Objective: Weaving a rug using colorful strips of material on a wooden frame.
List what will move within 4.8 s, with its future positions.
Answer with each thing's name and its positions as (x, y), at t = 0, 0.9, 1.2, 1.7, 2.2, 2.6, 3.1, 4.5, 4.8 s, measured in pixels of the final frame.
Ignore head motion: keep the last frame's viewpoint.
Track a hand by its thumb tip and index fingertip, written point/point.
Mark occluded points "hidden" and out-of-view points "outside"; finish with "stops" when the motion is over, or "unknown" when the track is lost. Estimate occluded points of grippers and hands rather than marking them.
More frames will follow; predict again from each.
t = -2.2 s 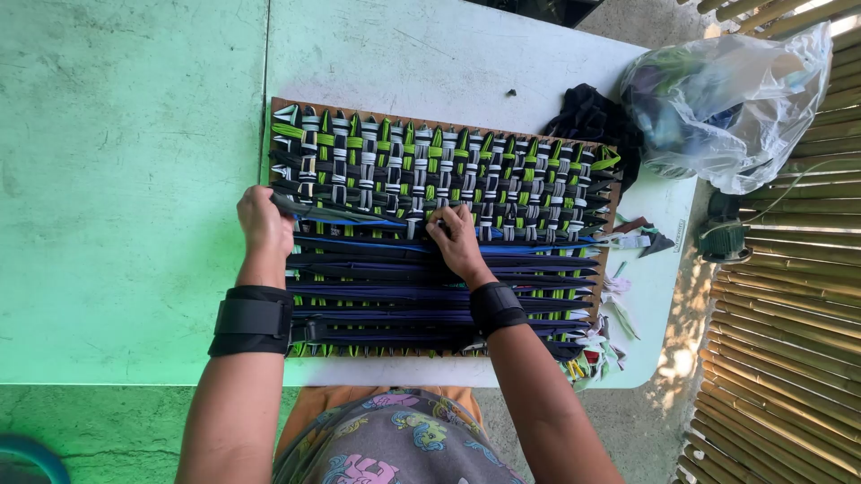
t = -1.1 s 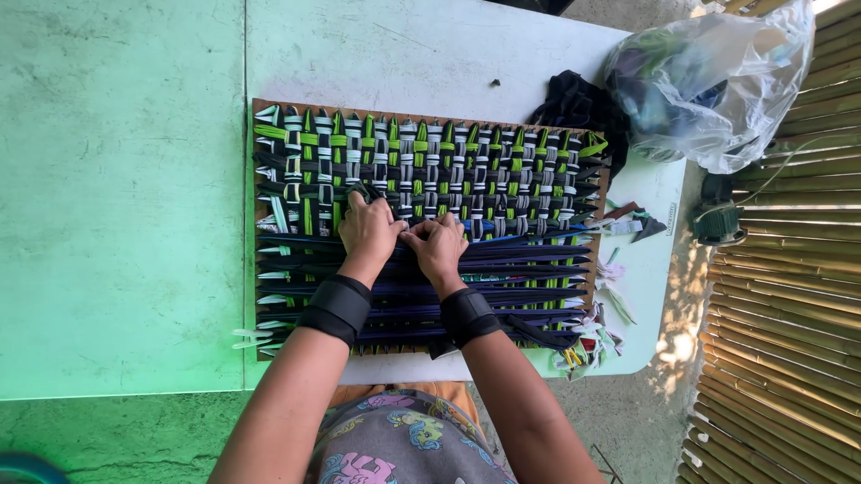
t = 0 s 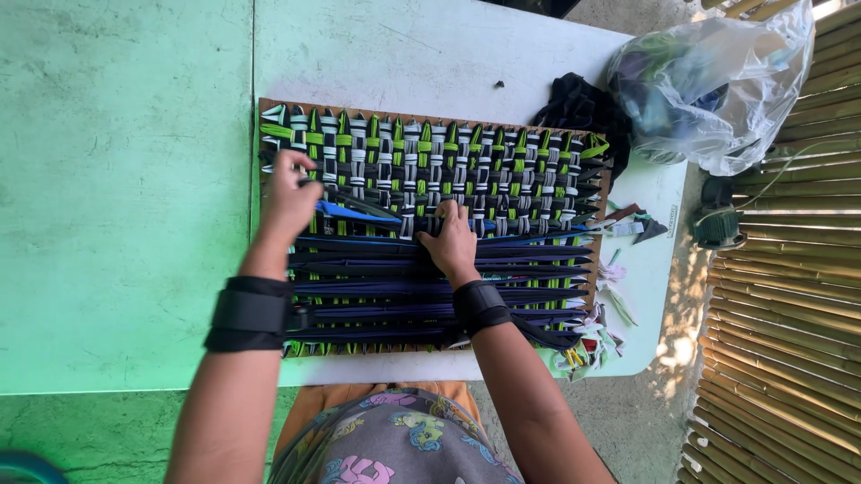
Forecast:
blue and black fabric strip bundle: (366, 212) (356, 215) (356, 214) (351, 178) (420, 195) (403, 219) (396, 217) (387, 215) (353, 208)
left hand: (314, 188)/(308, 165) (246, 196)/(247, 207) (264, 200)/(263, 204) (335, 166)/(334, 167) (378, 222)/(371, 227) (385, 224)/(376, 222) (392, 228)/(383, 224) (369, 206)/(369, 212) (302, 190)/(303, 193)
right hand: (420, 236)/(441, 211) (433, 235)/(449, 222) (433, 225)/(444, 217) (365, 176)/(362, 194) (432, 194)/(432, 202) (400, 226)/(401, 213) (411, 224)/(411, 228) (412, 213)/(416, 210) (408, 220)/(416, 218)

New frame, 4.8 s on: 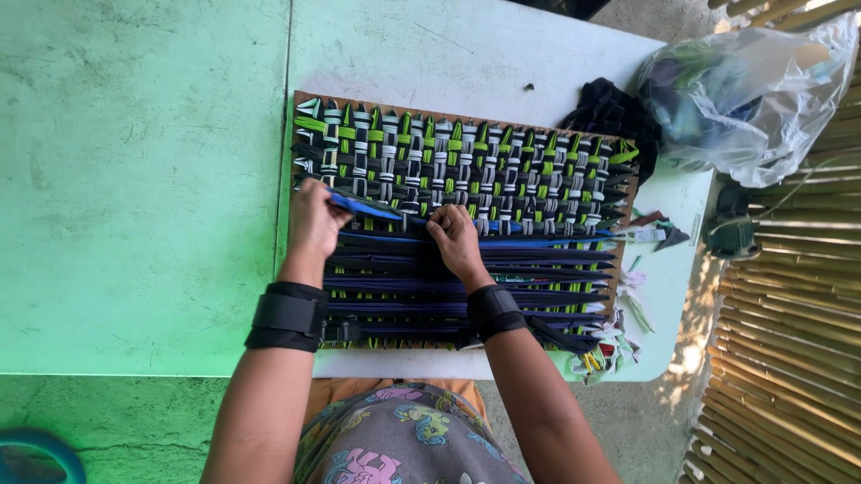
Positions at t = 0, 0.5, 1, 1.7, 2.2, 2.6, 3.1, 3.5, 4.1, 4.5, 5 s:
blue and black fabric strip bundle: (374, 210) (376, 218) (412, 220) (422, 221) (420, 221) (377, 216) (373, 216) (370, 216) (403, 197) (406, 202) (394, 221)
left hand: (324, 190)/(325, 193) (342, 193)/(335, 181) (399, 206)/(392, 205) (407, 221)/(392, 217) (400, 213)/(395, 201) (309, 203)/(300, 190) (300, 199)/(295, 204) (302, 204)/(295, 206) (390, 216)/(379, 228) (383, 230)/(373, 233) (388, 233)/(381, 223)
right hand: (428, 224)/(436, 222) (416, 224)/(431, 223) (414, 233)/(417, 224) (438, 226)/(440, 220) (425, 234)/(448, 210) (430, 233)/(447, 213) (435, 234)/(450, 214) (434, 228)/(451, 214) (417, 192)/(412, 202) (414, 205)/(414, 201) (400, 230)/(399, 223)

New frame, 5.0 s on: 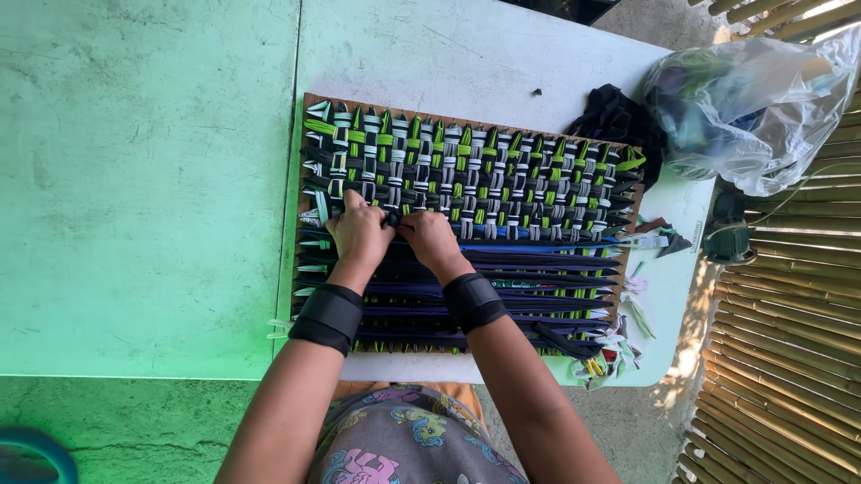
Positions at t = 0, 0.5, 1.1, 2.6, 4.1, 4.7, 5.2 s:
blue and black fabric strip bundle: (394, 219) (393, 221) (388, 217) (364, 215) (387, 215) (355, 215) (350, 213)
left hand: (388, 231)/(381, 221) (388, 238)/(388, 233) (382, 229)/(377, 219) (336, 189)/(326, 167) (367, 207)/(361, 199) (293, 206)/(285, 203) (300, 198)/(291, 200)
right hand: (400, 229)/(399, 221) (401, 215)/(401, 223) (398, 217)/(400, 219) (399, 225)/(414, 217) (403, 232)/(400, 213) (409, 232)/(421, 212) (392, 230)/(398, 224)

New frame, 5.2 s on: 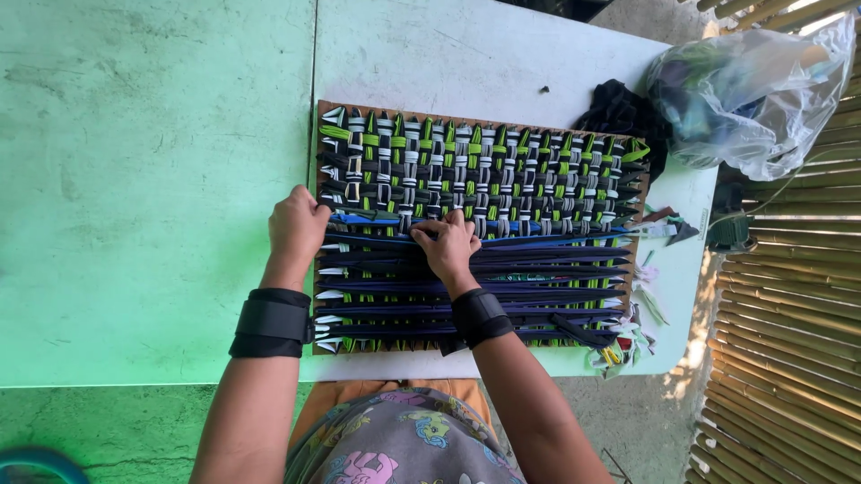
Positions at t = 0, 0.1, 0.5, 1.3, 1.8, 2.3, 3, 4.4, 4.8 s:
blue and black fabric strip bundle: (370, 219) (374, 221) (369, 217) (372, 209) (406, 194) (394, 216) (390, 219) (374, 220) (375, 220)
left hand: (321, 207)/(313, 208) (331, 212)/(320, 213) (308, 206)/(303, 205) (362, 199)/(358, 204) (378, 223)/(372, 221) (372, 211)/(370, 217) (388, 233)/(381, 223) (352, 208)/(348, 210) (354, 208)/(352, 202)
right hand: (412, 234)/(417, 228) (409, 234)/(415, 229) (413, 227)/(423, 226) (384, 199)/(368, 197) (414, 195)/(412, 201) (395, 220)/(398, 211) (396, 219)/(397, 221) (401, 224)/(407, 215) (399, 240)/(396, 229)

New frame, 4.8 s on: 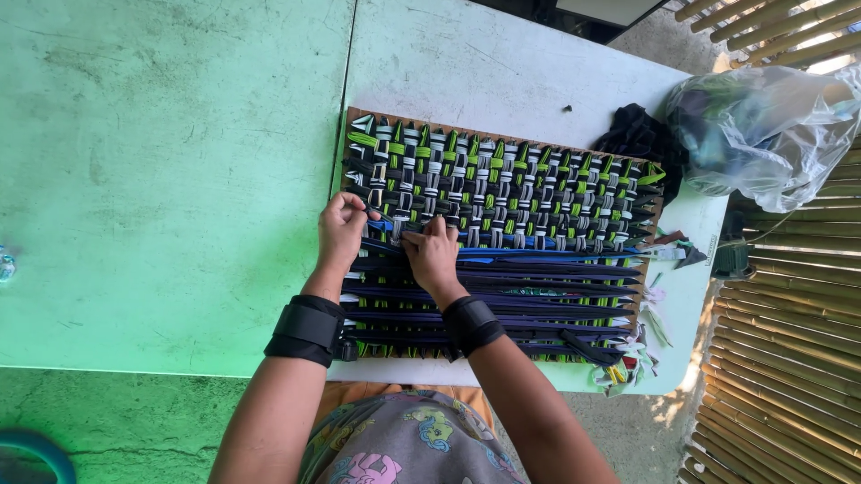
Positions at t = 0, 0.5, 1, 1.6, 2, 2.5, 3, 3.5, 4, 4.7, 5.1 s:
blue and black fabric strip bundle: (383, 225) (396, 229) (399, 230) (382, 229) (371, 226) (361, 221) (357, 218) (353, 214) (362, 214) (380, 209) (374, 221)
left hand: (363, 212)/(362, 206) (392, 229)/(379, 228) (382, 226)/(371, 224) (354, 226)/(345, 221) (335, 207)/(329, 211) (342, 214)/(333, 216) (341, 213)/(336, 215) (345, 211)/(341, 217) (354, 205)/(341, 207) (359, 227)/(356, 235) (368, 233)/(362, 228)
right hand: (405, 245)/(403, 235) (400, 237)/(410, 235) (416, 229)/(424, 232) (409, 242)/(422, 218) (418, 238)/(429, 219) (377, 220)/(379, 210) (365, 217)/(369, 205) (354, 223)/(358, 216) (370, 222)/(374, 218) (389, 212)/(385, 214) (377, 225)/(380, 219)

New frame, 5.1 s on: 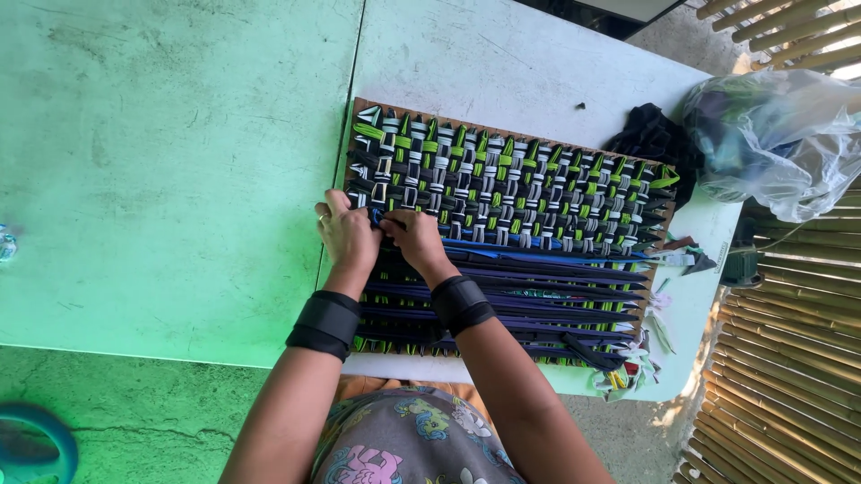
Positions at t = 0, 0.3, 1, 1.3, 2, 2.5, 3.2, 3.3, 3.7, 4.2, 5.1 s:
blue and black fabric strip bundle: (379, 218) (379, 225) (378, 220) (381, 220) (373, 216) (366, 214) (364, 214) (364, 216) (356, 207) (361, 218) (367, 216)
left hand: (372, 230)/(367, 224) (373, 227)/(367, 222) (372, 231)/(361, 226) (375, 228)/(366, 224) (369, 217)/(359, 216) (360, 212)/(352, 206) (360, 218)/(355, 209) (371, 228)/(357, 210) (359, 211)/(349, 211) (354, 215)/(352, 217) (351, 210)/(350, 208)
right hand: (382, 222)/(385, 215) (390, 232)/(388, 229) (385, 218)/(390, 223) (387, 221)/(390, 219) (393, 222)/(402, 214) (379, 224)/(389, 220) (373, 214)/(367, 203) (370, 214)/(365, 201) (362, 209)/(360, 196) (360, 209)/(359, 200) (412, 203)/(413, 198)

